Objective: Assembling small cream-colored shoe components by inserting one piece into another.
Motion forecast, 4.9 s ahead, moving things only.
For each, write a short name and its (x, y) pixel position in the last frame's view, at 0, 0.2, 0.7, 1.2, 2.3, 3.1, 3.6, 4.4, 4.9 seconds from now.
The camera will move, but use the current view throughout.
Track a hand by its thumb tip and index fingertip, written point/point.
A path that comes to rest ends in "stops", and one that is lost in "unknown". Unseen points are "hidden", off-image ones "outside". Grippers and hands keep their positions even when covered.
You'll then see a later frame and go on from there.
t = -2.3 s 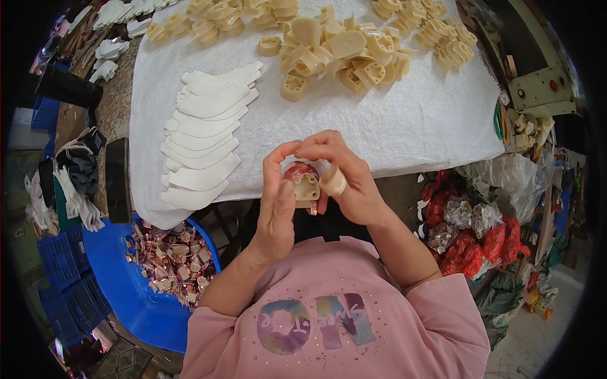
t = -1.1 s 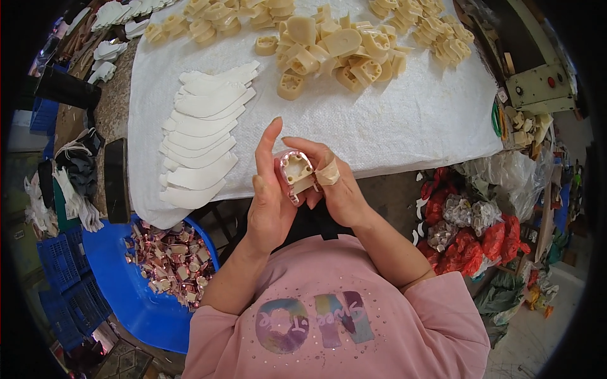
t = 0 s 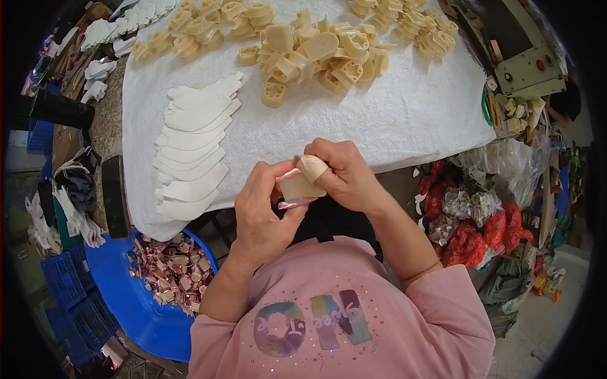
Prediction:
cream heel block wrapped in pink foil: (299, 187) (301, 188) (295, 178) (285, 170) hidden hidden hidden hidden hidden
curved white strip with pink foil face: (188, 209) (188, 209) (188, 209) (188, 209) (188, 209) (194, 202) (271, 148) (260, 162) (249, 157)
cream plastic heel block: (347, 71) (347, 71) (347, 71) (347, 71) (347, 71) (347, 71) (347, 71) (349, 73) (317, 136)
left hand: (303, 197)/(294, 166) (308, 194)/(288, 172) (310, 178)/(283, 166) (301, 171)/(273, 157) (158, 256)/(152, 257) (174, 193)/(174, 168) (178, 190)/(177, 166) (254, 162)/(271, 153) (237, 161)/(253, 143)
right hand: (299, 168)/(306, 174) (309, 161)/(306, 169) (314, 151)/(293, 159) (312, 147)/(292, 142) (230, 188)/(214, 176) (203, 184)/(189, 183) (264, 151)/(268, 124) (355, 91)/(355, 75) (329, 146)/(314, 126)

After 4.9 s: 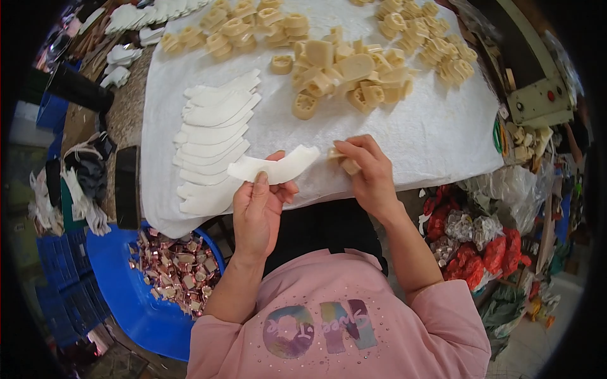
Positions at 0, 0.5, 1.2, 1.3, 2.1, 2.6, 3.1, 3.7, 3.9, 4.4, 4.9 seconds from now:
curved white strip with pink foil face: (274, 169) (275, 183) (284, 187) (284, 188) (302, 188) (307, 200) (310, 199) (326, 198) (323, 196) (319, 196) (326, 210)
cream plastic heel block: (340, 155) (311, 198) (307, 192) (305, 193) (310, 194) (313, 210) (295, 188) (317, 209) (320, 205) (312, 201) (320, 200)
left hand: (263, 172)/(279, 155) (273, 192)/(298, 172) (270, 196)/(284, 179) (268, 195)/(281, 180) (294, 199)/(292, 181) (317, 201)/(299, 206) (294, 200)/(289, 199) (311, 220)/(307, 220) (312, 217)/(312, 217) (305, 207)/(301, 210) (318, 211)/(313, 209)
right hand: (349, 165)/(338, 146) (320, 192)/(322, 187) (319, 197)/(317, 187) (321, 197)/(316, 187) (320, 197)/(313, 190) (328, 215)/(314, 210) (317, 210)/(312, 197) (349, 197)/(334, 191) (342, 199)/(326, 194) (329, 193)/(319, 184) (317, 192)/(309, 179)

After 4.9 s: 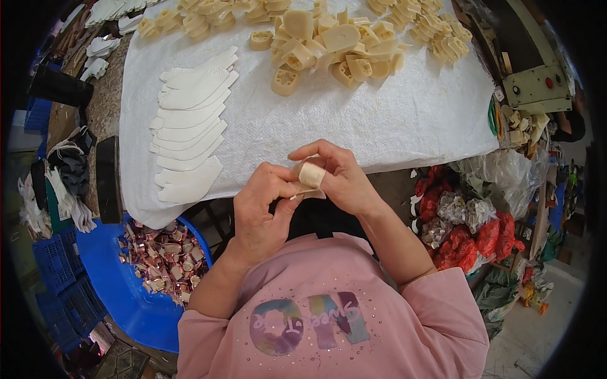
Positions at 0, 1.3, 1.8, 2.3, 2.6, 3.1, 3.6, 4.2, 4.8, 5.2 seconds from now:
curved white strip with pink foil face: (309, 192) (306, 186) (298, 173) (299, 195) (294, 178) (283, 164) (296, 168) (295, 194) (306, 190) (300, 192)
cream plastic heel block: (302, 182) (306, 176) (301, 184) (308, 197) (296, 190) (289, 177) stops
left hand: (300, 194)/(295, 192) (305, 184)/(299, 184) (292, 179)/(300, 143) (289, 193)/(295, 143) (279, 184)/(275, 142) (268, 173)/(274, 130) (315, 193)/(274, 132) (303, 187)/(296, 158) (314, 178)/(291, 163) (305, 171)/(281, 161)
right hand: (299, 174)/(291, 160) (316, 173)/(301, 151) (301, 202)/(296, 160) (293, 176)/(289, 179) (295, 185)/(273, 176) (298, 175)/(279, 153) (300, 170)/(300, 159) (303, 162)/(303, 162) (315, 153)/(297, 156) (303, 158)/(295, 150)

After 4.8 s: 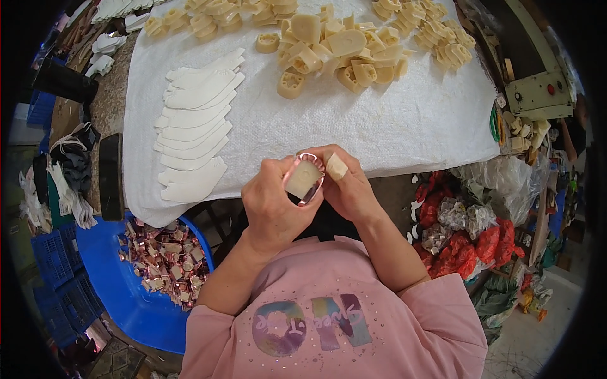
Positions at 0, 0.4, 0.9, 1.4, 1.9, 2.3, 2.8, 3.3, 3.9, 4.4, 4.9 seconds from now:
curved white strip with pink foil face: (310, 192) (304, 194) (293, 180) (195, 185) hidden hidden hidden hidden hidden hidden hidden
cream plastic heel block: (303, 179) (298, 178) (292, 183) (194, 186) hidden hidden hidden hidden hidden hidden hidden
curved white strip with pink foil face: (193, 186) (193, 186) (193, 186) (193, 186) (163, 201) (161, 197) (231, 174) (269, 173) (274, 155) (262, 156) (254, 169)
cream plastic heel block: (364, 73) (364, 73) (364, 73) (364, 73) (364, 73) (364, 73) (364, 73) (364, 73) (348, 95) (360, 120) (300, 185)
left hand: (319, 180)/(297, 164) (310, 174)/(287, 162) (306, 191)/(294, 176) (196, 196)/(186, 181) (141, 236)/(129, 223) (158, 190)/(155, 168) (170, 190)/(166, 171) (284, 182)/(288, 162) (258, 158)/(273, 144) (246, 159)/(268, 141) (264, 177)/(288, 158)
right hand: (321, 156)/(303, 158) (309, 161)/(300, 153) (308, 182)/(289, 159) (257, 179)/(246, 162) (199, 191)/(184, 179) (193, 190)/(178, 189) (280, 150)/(291, 128) (286, 175)/(279, 162) (346, 107)/(357, 95) (363, 134)/(362, 108) (310, 182)/(313, 173)

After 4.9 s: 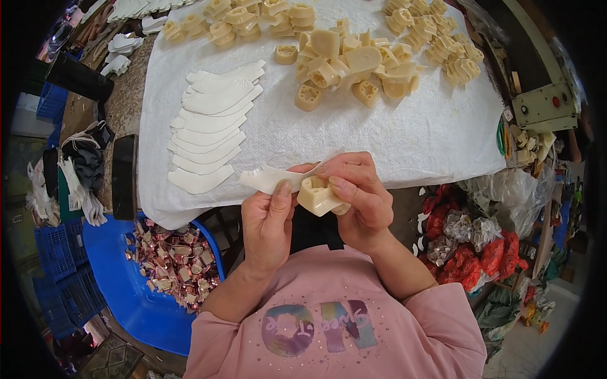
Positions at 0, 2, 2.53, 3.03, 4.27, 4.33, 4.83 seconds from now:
curved white strip with pink foil face: (280, 179) (309, 187) (305, 203) (309, 203) (325, 187) (327, 187) (320, 187)
cream plastic heel block: (318, 195) (306, 192) (305, 206) (311, 212) (311, 205) (315, 203) (309, 192)
left hand: (283, 186)/(305, 168) (292, 195)/(293, 178) (294, 205)/(297, 190) (310, 202)/(301, 199) (308, 215)/(301, 214) (308, 211)/(304, 213) (300, 204)/(303, 201)
right hand: (326, 192)/(331, 184) (321, 199)/(319, 201) (317, 210)/(310, 202) (326, 211)/(313, 208) (345, 185)/(329, 182) (346, 187)/(330, 185) (325, 187)/(316, 190)

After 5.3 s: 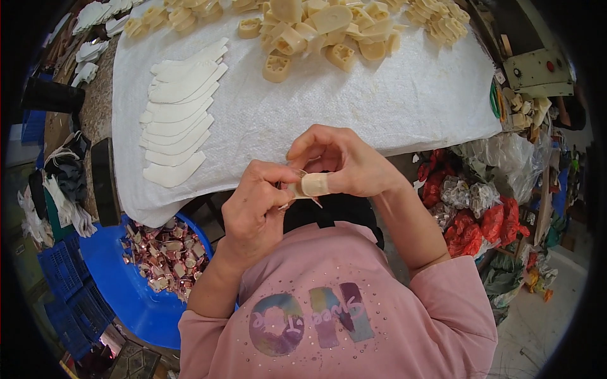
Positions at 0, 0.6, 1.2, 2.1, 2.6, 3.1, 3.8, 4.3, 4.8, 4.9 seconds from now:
curved white strip with pink foil face: (307, 185) (295, 181) (306, 186) (281, 169) (288, 184) (276, 171) (273, 160) (289, 185) (294, 194) (298, 197)
cream plastic heel block: (297, 189) (285, 167) (295, 172) (288, 187) (300, 199) (286, 181) (280, 170) (289, 168) (297, 176) (295, 181)
left hand: (294, 191)/(285, 196) (284, 167)/(276, 157) (294, 167)/(284, 163) (274, 175)/(284, 142) (279, 194)/(279, 137) (272, 167)/(264, 134) (233, 182)/(259, 121) (304, 183)/(281, 145) (304, 181)/(290, 152) (309, 183)/(289, 157)
right hand: (302, 188)/(288, 157) (300, 160)/(293, 151) (300, 161)/(312, 155) (292, 186)/(287, 150) (284, 178)/(277, 180) (290, 180)/(267, 157) (291, 163)/(288, 139) (305, 138)/(296, 146) (303, 152)/(300, 156) (310, 154)/(298, 160)

